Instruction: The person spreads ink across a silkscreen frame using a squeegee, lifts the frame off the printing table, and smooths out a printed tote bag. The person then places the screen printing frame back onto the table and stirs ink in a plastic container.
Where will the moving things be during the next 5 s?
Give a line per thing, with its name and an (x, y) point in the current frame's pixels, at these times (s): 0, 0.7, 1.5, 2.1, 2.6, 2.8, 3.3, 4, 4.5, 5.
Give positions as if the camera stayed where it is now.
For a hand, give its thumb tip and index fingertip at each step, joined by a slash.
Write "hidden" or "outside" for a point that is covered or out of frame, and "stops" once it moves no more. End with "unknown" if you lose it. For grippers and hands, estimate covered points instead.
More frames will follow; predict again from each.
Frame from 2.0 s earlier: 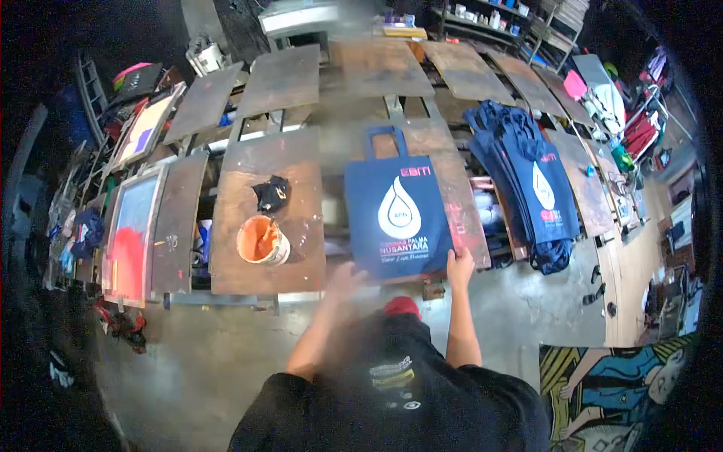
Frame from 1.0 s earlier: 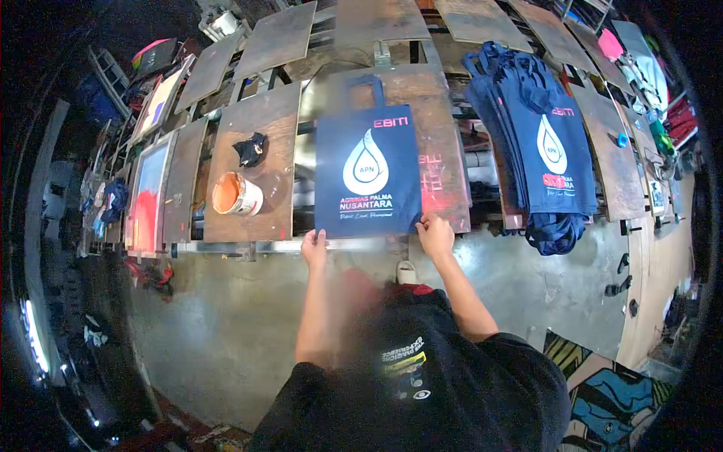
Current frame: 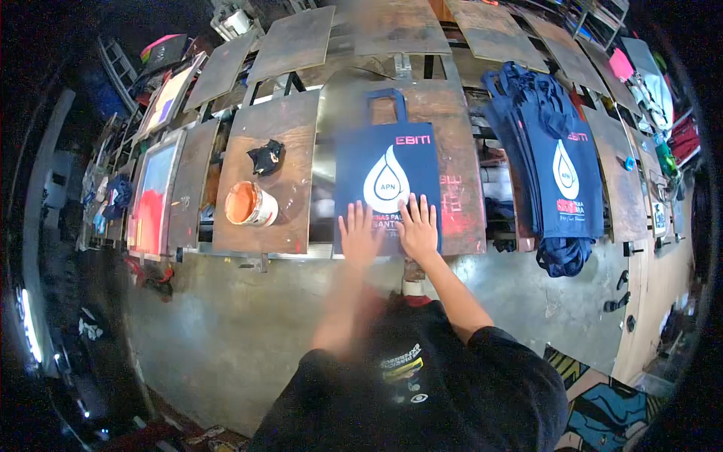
navy printed tote bag: (387, 188) (371, 176) (368, 172) (384, 185) (390, 187) (392, 186) (393, 187) (396, 186) (390, 188) (382, 200)
left hand: (383, 228)/(368, 205) (373, 225)/(349, 202) (369, 224)/(349, 203) (382, 228)/(357, 205) (386, 231)/(363, 207) (387, 231)/(362, 207) (389, 233)/(364, 206) (372, 227)/(349, 210) (339, 252)/(340, 251) (263, 290)/(283, 272)
right hand: (398, 223)/(403, 200) (337, 165)/(343, 142) (337, 147)/(347, 128) (433, 157)/(438, 159) (432, 164)/(441, 157) (408, 192)/(418, 170) (399, 217)/(413, 191) (403, 226)/(416, 200) unknown

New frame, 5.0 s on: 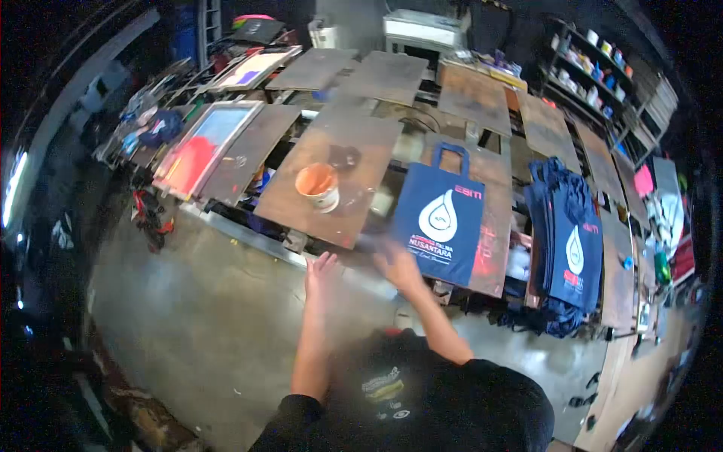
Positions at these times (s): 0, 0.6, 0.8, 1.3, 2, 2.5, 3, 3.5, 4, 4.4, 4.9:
wooden silkscreen frame with red and blue mesh: (204, 145) (204, 145) (204, 145) (204, 145) (204, 145) (204, 145) (204, 145) (204, 145) (208, 163) (207, 157) (215, 159)
left hand: (306, 258)/(327, 252) (206, 301)/(225, 282) (201, 308)/(215, 288) (173, 285)/(190, 261) (148, 243)/(169, 221) (130, 229)/(149, 213) (112, 231)/(128, 213) (131, 193)/(148, 185) (137, 195)/(143, 196) (147, 172)/(149, 174) (154, 176)/(158, 180)
right hand: (376, 258)/(384, 243) (236, 350)/(229, 322) (233, 353)/(225, 327) (204, 312)/(197, 290) (175, 242)/(185, 222) (151, 220)/(154, 222) (135, 209)/(136, 216) (163, 185)/(164, 187) (197, 199)/(209, 198) (190, 193)/(202, 194) (192, 192)/(203, 200)

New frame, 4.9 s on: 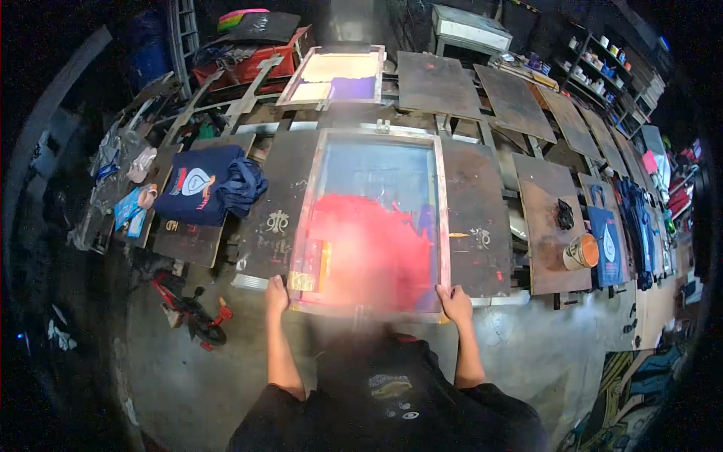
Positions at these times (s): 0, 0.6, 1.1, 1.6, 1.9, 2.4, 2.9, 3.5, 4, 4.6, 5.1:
wooden silkscreen frame with red and blue mesh: (372, 217) (374, 214) (383, 214) (453, 246) (484, 302) (505, 322) (525, 322) (589, 334) (612, 320) (626, 275) (625, 241)
left hand: (276, 274)/(278, 276) (270, 260)/(293, 267) (278, 271)/(288, 267) (308, 261)/(316, 263) (343, 263)/(350, 267) (404, 262)/(410, 268) (447, 264)/(450, 269) (541, 277)/(539, 281) (575, 265)/(575, 270) (590, 248)/(589, 254) (601, 250)/(599, 254)
right hand: (439, 289)/(451, 293) (449, 278)/(444, 279) (443, 305)/(448, 298) (439, 385)/(452, 379) (413, 429)/(428, 425) (429, 417)/(438, 418) (457, 404)/(465, 403) (536, 404)/(540, 405) (571, 385)/(573, 385) (612, 346)/(612, 344) (639, 305)/(637, 300)

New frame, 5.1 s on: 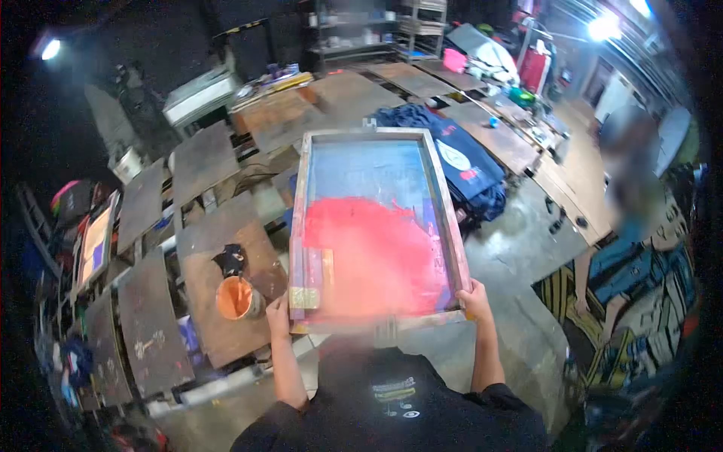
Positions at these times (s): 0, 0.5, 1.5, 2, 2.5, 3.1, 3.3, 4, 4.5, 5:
wooden silkscreen frame with red and blue mesh: (372, 220) (345, 215) (347, 202) (348, 209) stops
small wooden squeegee with yellow blade: (321, 276) (321, 276) (321, 276) (321, 276) (321, 276) (321, 276) (321, 276) (321, 276) (345, 253) (335, 239)
left hand: (285, 293)/(293, 295) (281, 293)/(289, 293) (309, 277)/(315, 277) (314, 286)/(319, 286) (323, 284)/(324, 284) (324, 285)/(327, 284) (325, 284)/(329, 286) (334, 290)/(330, 285) (271, 301)/(276, 295) (235, 337)/(230, 333)
right hand: (458, 293)/(456, 283) (438, 250)/(436, 245) (436, 210)/(432, 211) (435, 217)/(429, 214) (435, 218)/(430, 214) (435, 219)/(432, 213) (435, 221)/(433, 213) (339, 280)/(335, 257) (324, 271)/(328, 258) (319, 253)/(327, 241)

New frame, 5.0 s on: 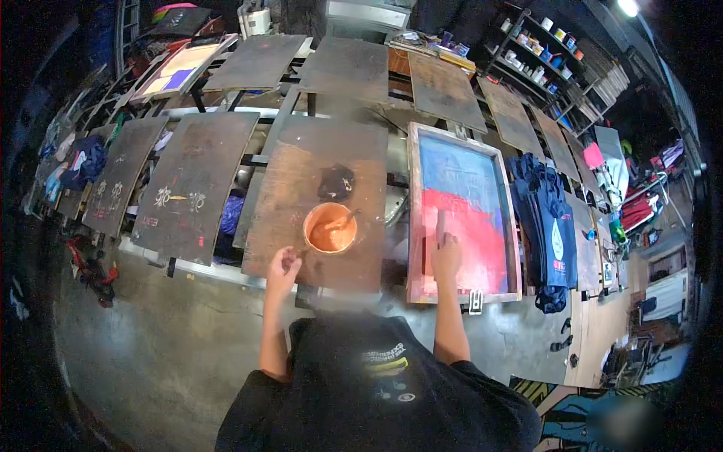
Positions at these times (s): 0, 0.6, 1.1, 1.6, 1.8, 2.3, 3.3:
plastic container of orange ink: (330, 228) (329, 229) (376, 245) (444, 262) (477, 270) (491, 266) (472, 264)
ink-covered stirring stick: (343, 219) (343, 219) (343, 219) (440, 267) (470, 264) (480, 262) (459, 257)
left hand: (296, 258)/(291, 249) (346, 256)/(318, 218) (384, 264)/(365, 233) (455, 281)/(451, 252) (500, 291)/(488, 258) (510, 286)/(504, 254) (486, 284)/(486, 251)
right hand: (433, 241)/(444, 236) (416, 232)/(423, 225) (450, 245)/(449, 230) (504, 280)/(506, 270) (530, 274)/(531, 266) (537, 274)/(540, 269) (532, 270)/(536, 263)

